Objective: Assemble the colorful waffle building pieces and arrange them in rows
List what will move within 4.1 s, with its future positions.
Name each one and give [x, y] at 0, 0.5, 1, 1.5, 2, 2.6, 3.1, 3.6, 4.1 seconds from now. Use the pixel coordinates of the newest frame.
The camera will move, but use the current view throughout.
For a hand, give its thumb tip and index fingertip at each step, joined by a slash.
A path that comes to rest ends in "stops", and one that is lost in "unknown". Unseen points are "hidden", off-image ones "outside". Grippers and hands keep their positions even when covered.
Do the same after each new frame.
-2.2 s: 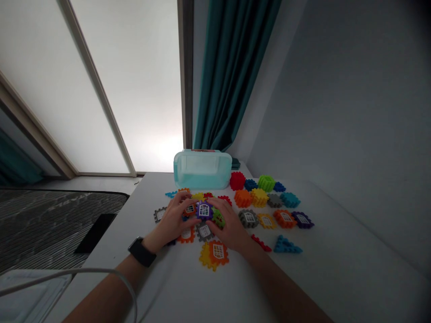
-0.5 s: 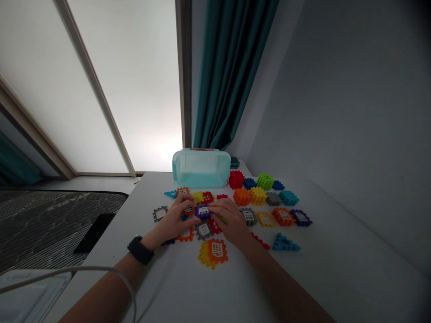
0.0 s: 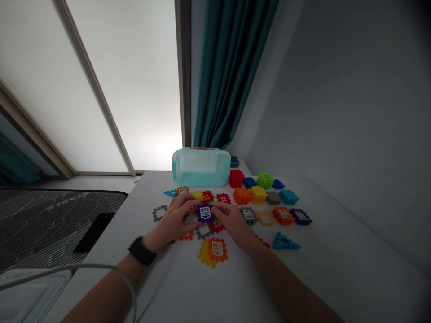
purple waffle tile with white window: [205, 213] [205, 209] [205, 210] [205, 210] [204, 212] [203, 210] [205, 209] [214, 206] [266, 217]
left hand: [201, 221]/[201, 204] [198, 217]/[200, 202] [197, 218]/[200, 206] [198, 212]/[199, 213] [199, 211]/[195, 216] [199, 220]/[200, 201] [199, 217]/[198, 202] [211, 216]/[209, 202] [261, 228]/[259, 211]
right hand: [210, 208]/[208, 211] [212, 208]/[210, 201] [213, 209]/[211, 205] [214, 213]/[207, 210] [211, 210]/[207, 206] [210, 213]/[207, 201] [209, 217]/[207, 198] [222, 216]/[216, 202] [278, 229]/[273, 217]

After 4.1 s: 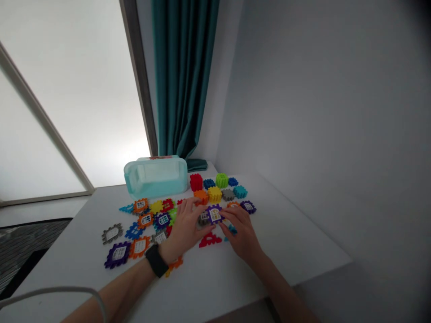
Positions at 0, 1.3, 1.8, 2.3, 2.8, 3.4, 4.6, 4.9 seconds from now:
purple waffle tile with white window: [214, 214] [249, 205] [248, 206] [248, 207] [248, 206] [249, 206] hidden hidden
left hand: [211, 226]/[208, 210] [247, 209]/[243, 204] [246, 209]/[241, 204] [247, 210]/[241, 204] [247, 211]/[241, 206] [247, 211]/[241, 206] [233, 208]/[231, 201] [222, 209]/[220, 202]
right hand: [223, 223]/[218, 214] [256, 211]/[252, 209] [255, 212]/[251, 209] [255, 213]/[250, 210] [255, 214]/[251, 210] [256, 214]/[251, 209] [245, 214]/[240, 208] [236, 212]/[230, 207]

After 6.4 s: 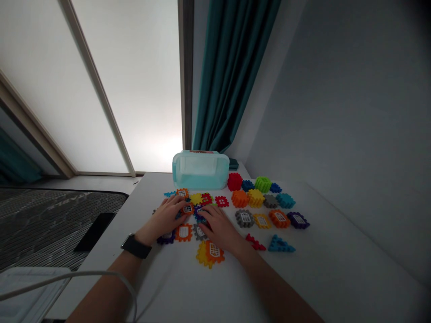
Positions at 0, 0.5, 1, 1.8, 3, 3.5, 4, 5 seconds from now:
orange waffle tile with white window: [188, 209] [188, 208] [197, 206] [203, 212] [199, 210] [200, 209] [200, 207] [207, 213]
left hand: [185, 215]/[189, 207] [183, 215]/[186, 210] [191, 214]/[193, 199] [200, 212]/[199, 210] [199, 214]/[200, 201] [196, 217]/[196, 202] [196, 216]/[194, 200] [203, 215]/[201, 211]
right hand: [201, 225]/[196, 214] [203, 226]/[197, 215] [208, 217]/[203, 207] [205, 214]/[206, 215] [206, 219]/[201, 207] [207, 217]/[204, 207] [213, 215]/[206, 209] [212, 207]/[210, 205]

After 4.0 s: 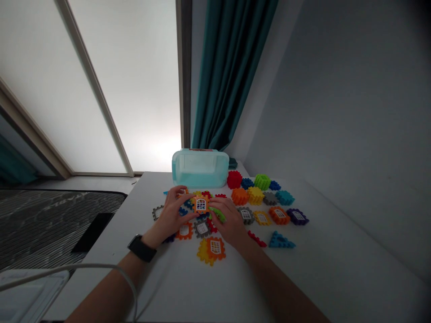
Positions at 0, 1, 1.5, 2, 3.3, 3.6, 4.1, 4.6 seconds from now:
orange waffle tile with white window: [201, 205] [207, 210] [206, 210] [205, 211] [205, 205] [212, 205] [269, 213] [280, 211]
left hand: [197, 213]/[194, 198] [204, 212]/[201, 208] [203, 209]/[200, 206] [203, 212]/[201, 209] [200, 214]/[200, 210] [208, 214]/[208, 209] [257, 223]/[263, 215] [266, 223]/[271, 219]
right hand: [213, 212]/[207, 206] [213, 204]/[210, 203] [213, 205]/[212, 204] [210, 208]/[208, 207] [212, 214]/[206, 205] [220, 213]/[214, 205] [279, 222]/[273, 213] [292, 219]/[286, 212]

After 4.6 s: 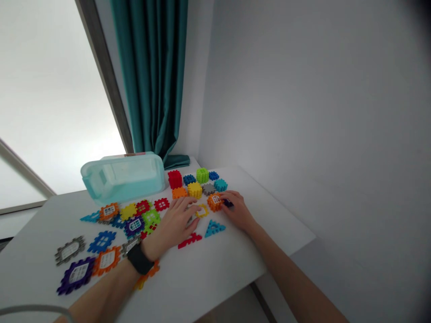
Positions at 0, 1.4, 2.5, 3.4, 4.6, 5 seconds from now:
gray waffle tile with white window: [70, 249] [70, 249] [70, 249] hidden [80, 236] [114, 234]
left hand: [196, 218]/[201, 213] [192, 217]/[197, 212] [140, 232]/[148, 223] [86, 236]/[95, 227] [86, 242]/[84, 234] [111, 244]/[100, 237]
right hand: [223, 205]/[219, 200] [222, 206]/[218, 202] [165, 224]/[156, 224] [137, 240]/[128, 233] [138, 241]/[128, 234] [134, 230]/[123, 226]

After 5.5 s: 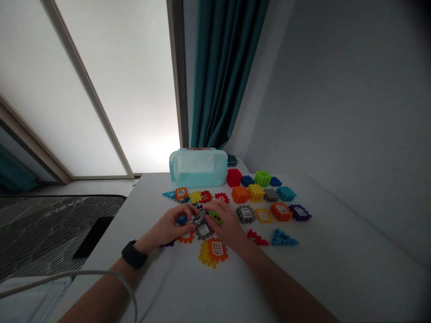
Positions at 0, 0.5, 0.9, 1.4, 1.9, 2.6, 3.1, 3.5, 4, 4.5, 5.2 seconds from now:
gray waffle tile with white window: [199, 218] [201, 216] [203, 216] [198, 209] [197, 208] [198, 207] [200, 212] [199, 216] [197, 212] [202, 210] [197, 209]
left hand: [195, 226]/[188, 222] [195, 215]/[194, 219] [197, 226]/[199, 207] [194, 218]/[193, 204] [193, 215]/[192, 202] [193, 217]/[193, 201] [194, 216]/[197, 216] [192, 210]/[192, 219] [190, 207]/[189, 216] [189, 212]/[192, 199] [193, 217]/[192, 202]

